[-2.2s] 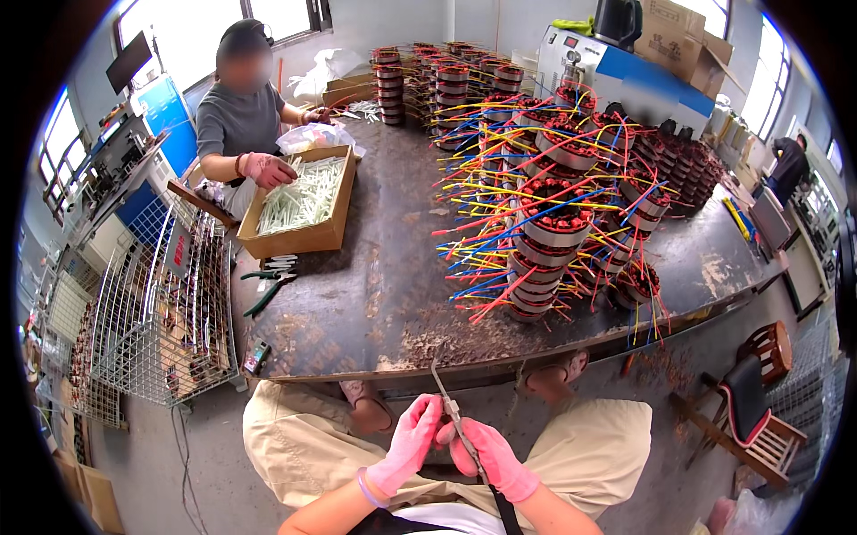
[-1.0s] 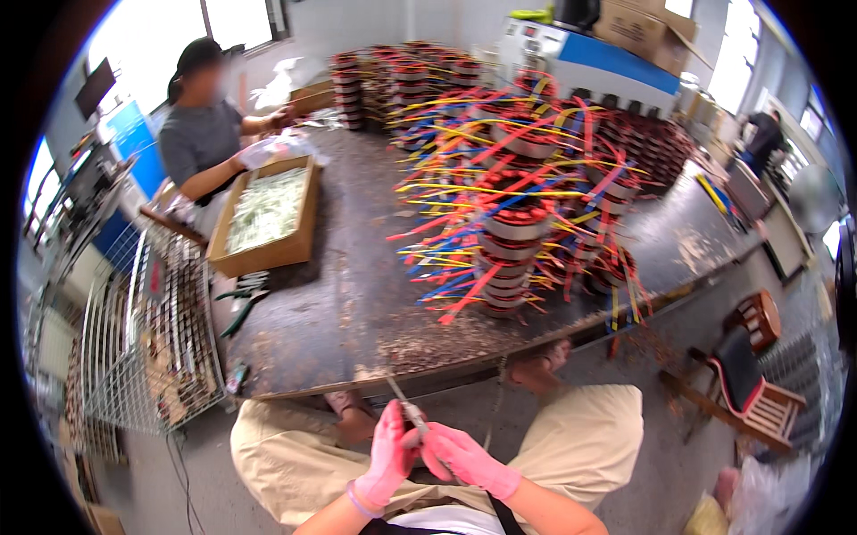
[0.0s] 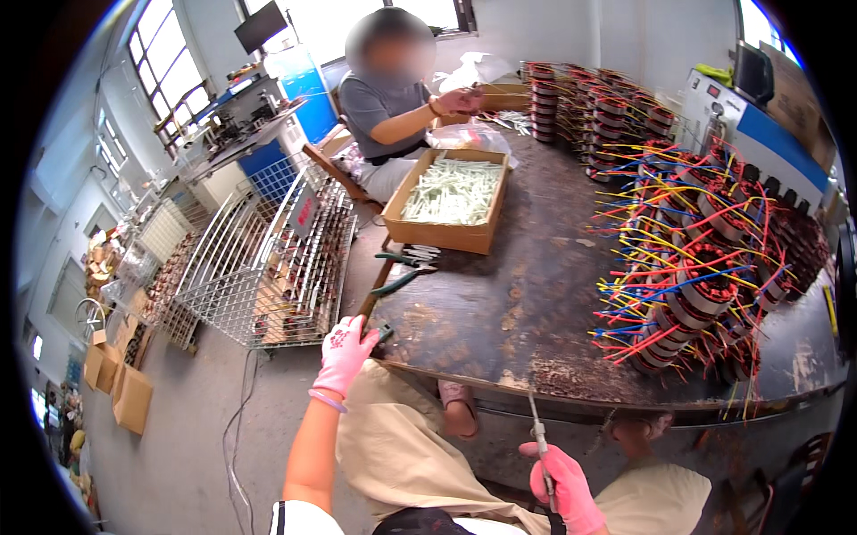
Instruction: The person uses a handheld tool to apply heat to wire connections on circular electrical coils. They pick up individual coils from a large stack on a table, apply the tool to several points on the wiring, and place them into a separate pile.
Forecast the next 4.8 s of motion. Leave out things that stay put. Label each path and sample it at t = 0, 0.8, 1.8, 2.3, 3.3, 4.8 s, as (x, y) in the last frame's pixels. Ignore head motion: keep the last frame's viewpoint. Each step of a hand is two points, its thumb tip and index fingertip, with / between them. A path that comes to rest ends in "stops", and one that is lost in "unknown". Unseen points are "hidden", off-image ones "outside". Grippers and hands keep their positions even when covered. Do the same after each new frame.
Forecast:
slim metal gas torch: (541, 441) (580, 415) (574, 428) (550, 454) (539, 454) (547, 443)
small green lighter: (380, 333) (410, 329) (481, 376) (503, 380) (508, 384) (374, 338)
left hand: (376, 334)/(361, 319) (402, 328)/(404, 318) (467, 368)/(476, 360) (509, 392)/(508, 372) (515, 396)/(504, 376) (445, 365)/(447, 358)
right hand: (548, 451)/(521, 451) (582, 429)/(579, 420) (582, 442)/(558, 441) (557, 465)/(534, 462) (542, 470)/(524, 461) (556, 454)/(529, 454)

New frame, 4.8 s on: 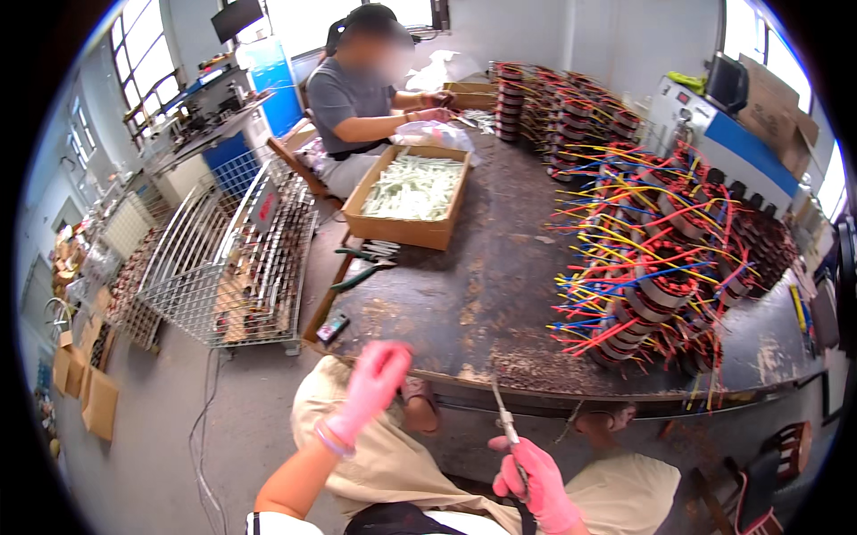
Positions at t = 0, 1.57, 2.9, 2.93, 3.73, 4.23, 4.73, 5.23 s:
slim metal gas torch: (510, 433) (675, 435) (691, 450) (691, 452) (544, 450) (528, 436) (528, 439) (524, 447)
round coil with colored wire leads: (669, 284) (669, 284) (648, 280) (647, 280) (442, 334) (457, 345) stops
left hand: (404, 358)/(406, 351) (654, 316)/(660, 244) (661, 318)/(654, 231) (660, 316)/(654, 228) (455, 369)/(447, 299) (477, 374)/(461, 312) (483, 333)/(467, 315) (471, 366)/(458, 311)
right hand: (521, 444)/(493, 445) (676, 457)/(646, 439) (688, 478)/(663, 454) (688, 478)/(664, 454) (549, 469)/(528, 460) (534, 450)/(510, 451) (535, 455)/(510, 454) (529, 462)/(508, 462)

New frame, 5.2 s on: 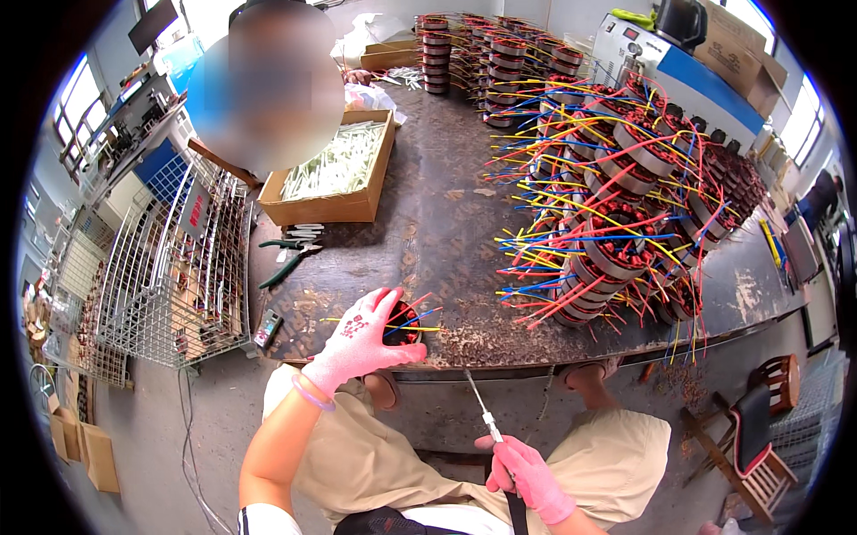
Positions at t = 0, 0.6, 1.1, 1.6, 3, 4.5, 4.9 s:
round coil with colored wire leads: (396, 326) (394, 327) (397, 325) (395, 326) (413, 324) stops
left hand: (418, 348)/(395, 288) (408, 351)/(391, 287) (400, 358)/(393, 288) (398, 360)/(391, 288) (413, 360)/(409, 289) stops

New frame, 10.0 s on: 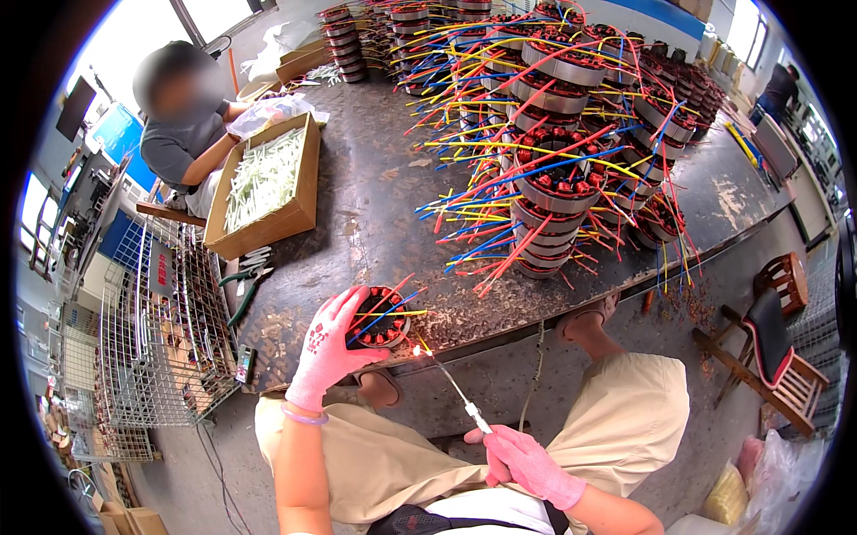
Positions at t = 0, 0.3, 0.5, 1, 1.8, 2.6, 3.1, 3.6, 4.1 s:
left hand: (384, 354)/(364, 289) (384, 354)/(363, 289) (384, 354)/(364, 289) (384, 355)/(364, 290) (381, 361)/(371, 295) (381, 366)/(376, 301) stops

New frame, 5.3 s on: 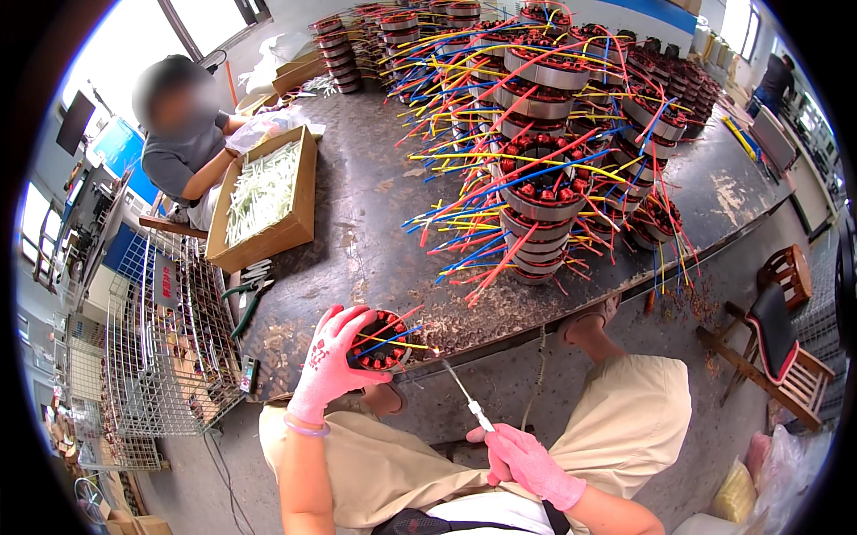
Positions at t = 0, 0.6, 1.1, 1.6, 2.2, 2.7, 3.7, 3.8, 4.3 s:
slim metal gas torch: (481, 416) (479, 415) (479, 415) (478, 415) (478, 414) (478, 414) (480, 413) (483, 413) (523, 395)

